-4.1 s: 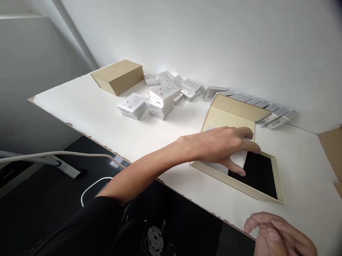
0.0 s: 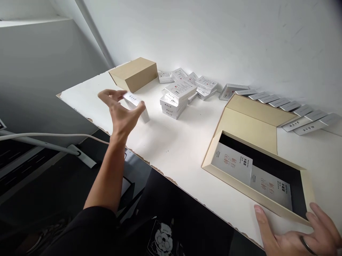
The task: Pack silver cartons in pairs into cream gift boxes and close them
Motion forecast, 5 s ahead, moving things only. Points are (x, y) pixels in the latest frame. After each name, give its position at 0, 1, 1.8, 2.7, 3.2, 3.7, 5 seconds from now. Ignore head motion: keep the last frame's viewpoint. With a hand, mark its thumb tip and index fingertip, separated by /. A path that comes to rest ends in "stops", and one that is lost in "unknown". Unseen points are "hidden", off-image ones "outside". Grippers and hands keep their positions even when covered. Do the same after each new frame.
cream gift box: (255, 167) (275, 166) (269, 155) (264, 156) (264, 156) (249, 152) (272, 174)
silver carton: (136, 105) (266, 165) (268, 172) (268, 179) (278, 184) (278, 184) hidden
left hand: (146, 104)/(129, 90) (266, 206)/(276, 160) (244, 185)/(249, 150) (233, 182)/(246, 173) (244, 100)/(239, 101) (234, 106)/(226, 103) (190, 192)/(197, 171)
right hand: (256, 203)/(311, 219) (255, 205)/(305, 208) (260, 190)/(254, 160) (260, 195)/(264, 190) (321, 197)/(296, 157) (274, 125)/(279, 124) outside

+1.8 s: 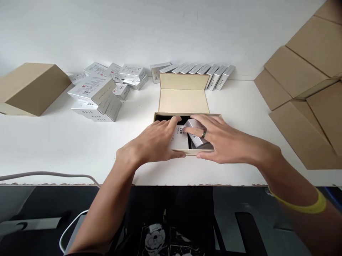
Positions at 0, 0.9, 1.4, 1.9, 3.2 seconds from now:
cream gift box: (187, 122) (184, 125) (184, 125) (193, 123) (176, 141)
silver carton: (199, 134) (205, 138) (211, 138) (211, 138) hidden
left hand: (186, 154)/(181, 124) (177, 158)/(187, 144) (158, 81)/(157, 84) (165, 89)/(160, 88) (113, 202)/(109, 178)
right hand: (197, 152)/(186, 130) (202, 155)/(205, 149) (217, 137)/(201, 114) (200, 93)/(204, 90) (253, 178)/(272, 154)

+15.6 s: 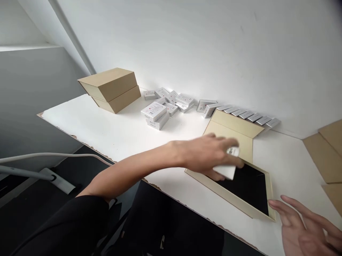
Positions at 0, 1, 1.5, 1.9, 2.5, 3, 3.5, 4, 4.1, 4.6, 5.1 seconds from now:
cream gift box: (234, 174) (231, 166) (231, 167) (227, 165) (231, 162) (232, 164) (229, 164) (232, 169) (231, 169) (228, 159) (228, 159)
silver carton: (227, 164) (206, 166) (206, 166) (206, 166) hidden hidden hidden hidden hidden hidden hidden
silver carton: (154, 110) (165, 145) (171, 162) (173, 165) (239, 171) (214, 172) (207, 168) stops
silver carton: (157, 119) (157, 119) (157, 119) (157, 119) (157, 119) (157, 119) (161, 115) (228, 151) (231, 157) (235, 159) (240, 180)
right hand: (292, 224)/(287, 208) (241, 208)/(243, 202) (241, 204)/(246, 202) (241, 202)/(247, 201) (238, 199)/(247, 200) (240, 199)/(248, 199) (239, 199)/(248, 202) (238, 199)/(246, 199) (239, 198)/(246, 199) (246, 204)/(265, 195) (246, 205)/(273, 197)

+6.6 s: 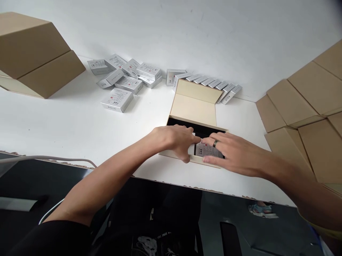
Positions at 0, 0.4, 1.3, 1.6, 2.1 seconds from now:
silver carton: (208, 150) (207, 148) (217, 140) (208, 147) (206, 147)
left hand: (188, 162)/(197, 146) (188, 160)/(196, 136) (192, 162)/(193, 135) (193, 162)/(194, 133) (192, 162)/(192, 136)
right hand: (204, 156)/(202, 147) (204, 158)/(201, 146) (216, 148)/(204, 131) (219, 155)/(218, 146) (195, 167)/(196, 149)

